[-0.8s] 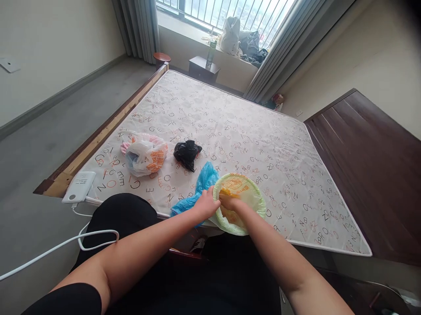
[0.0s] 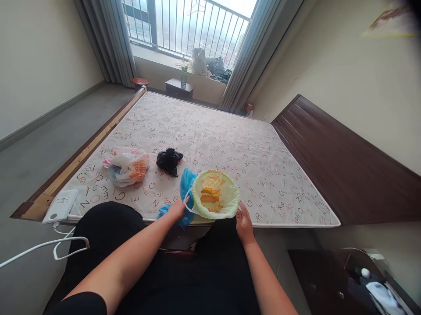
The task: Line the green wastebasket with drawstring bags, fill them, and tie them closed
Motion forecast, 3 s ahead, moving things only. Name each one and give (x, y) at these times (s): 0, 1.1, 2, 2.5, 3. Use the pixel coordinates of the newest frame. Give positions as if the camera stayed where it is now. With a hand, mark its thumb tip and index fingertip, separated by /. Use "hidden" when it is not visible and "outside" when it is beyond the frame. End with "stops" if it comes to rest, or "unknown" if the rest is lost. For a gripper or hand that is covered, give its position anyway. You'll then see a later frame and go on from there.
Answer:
green wastebasket: (214, 199) (195, 190) (193, 190) stops
white liner bag with orange print: (214, 193) (195, 186) (193, 185) stops
blue drawstring bag: (184, 194) (147, 185) stops
left hand: (189, 210)/(187, 201) (164, 186)/(164, 182) (176, 202)/(171, 190) (171, 199)/(166, 188) (176, 204)/(173, 191)
right hand: (238, 211)/(238, 202) (213, 204)/(215, 194) (213, 203)/(212, 194) (216, 200)/(221, 192) (209, 202)/(210, 193)

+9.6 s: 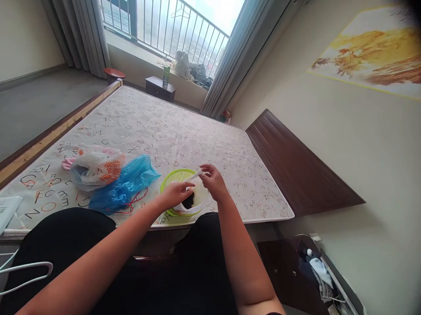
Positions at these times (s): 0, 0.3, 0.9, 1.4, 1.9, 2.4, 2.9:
white liner bag with orange print: (193, 198) (201, 191) (192, 198) (189, 196) (186, 198) (187, 203) (193, 195)
left hand: (195, 193)/(196, 189) (200, 200)/(201, 190) (197, 194)/(189, 201) (190, 185)/(189, 190) (191, 195)/(187, 194) (184, 194)/(189, 194) (184, 195)/(191, 195)
right hand: (199, 173)/(200, 168) (188, 187)/(191, 192) (199, 179)/(194, 179) (192, 188)/(192, 189) (191, 199)/(186, 199) (187, 186)/(183, 188) (214, 173)/(215, 176)

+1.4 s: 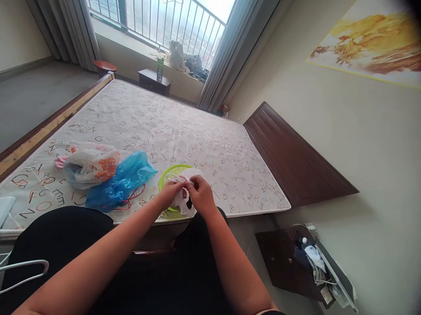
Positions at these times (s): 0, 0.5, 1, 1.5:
left hand: (187, 181)/(186, 186) (188, 190)/(184, 189) (181, 190)/(186, 189) (181, 190)/(188, 190)
right hand: (188, 184)/(188, 185) (188, 194)/(183, 194) (184, 181)/(180, 183) (211, 168)/(212, 170)

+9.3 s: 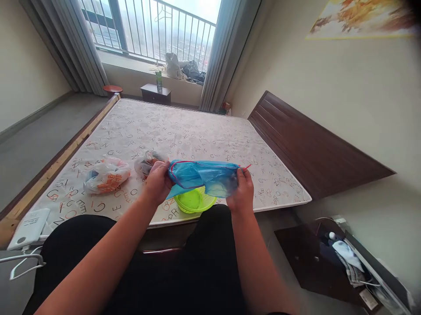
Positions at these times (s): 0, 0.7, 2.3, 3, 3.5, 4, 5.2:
green wastebasket: (195, 199) (195, 199) (195, 199) (195, 199) (185, 189) (189, 186) (187, 185)
blue drawstring bag: (203, 178) (217, 190) (191, 196) (194, 192) (186, 196) (189, 191) (190, 188)
left hand: (172, 161)/(171, 166) (204, 182)/(205, 182) (168, 181)/(174, 182) (176, 174)/(175, 173) (174, 176)/(173, 175) (171, 193)/(169, 192) (129, 180)/(122, 168)
right hand: (240, 168)/(239, 169) (234, 178)/(234, 178) (219, 194)/(218, 194) (212, 177)/(212, 178) (200, 181)/(201, 182) (210, 188)/(208, 186) (205, 195)/(207, 192)

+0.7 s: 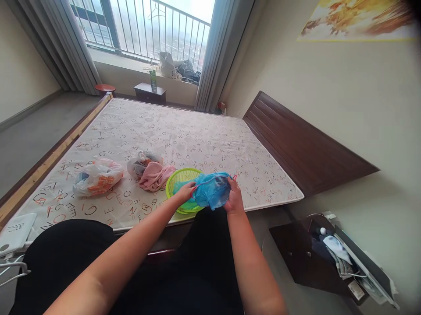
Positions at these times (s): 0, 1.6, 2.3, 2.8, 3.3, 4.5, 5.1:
green wastebasket: (184, 189) (184, 189) (184, 189) (175, 190) (181, 186) stops
blue drawstring bag: (210, 190) (185, 197) (188, 193) (180, 197) (183, 192) stops
stuffed white and orange plastic bag: (98, 178) (98, 178) (98, 178) (98, 178) (98, 178) (100, 176) (115, 165)
left hand: (198, 182)/(199, 182) (161, 182)/(167, 183) (169, 175)/(169, 174) (168, 177)/(167, 176) (166, 194)/(163, 193) (122, 182)/(114, 170) (113, 169)/(108, 169)
right hand: (227, 177)/(227, 177) (213, 193)/(212, 194) (206, 177)/(206, 178) (194, 181)/(195, 182) (204, 188)/(203, 186) (200, 195)/(202, 193) (204, 199)/(207, 197)

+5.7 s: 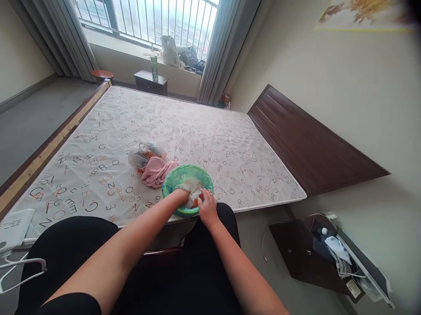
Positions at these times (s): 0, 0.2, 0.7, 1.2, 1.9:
right hand: (199, 199)/(199, 190) (195, 205)/(191, 198) (204, 201)/(202, 193) unknown

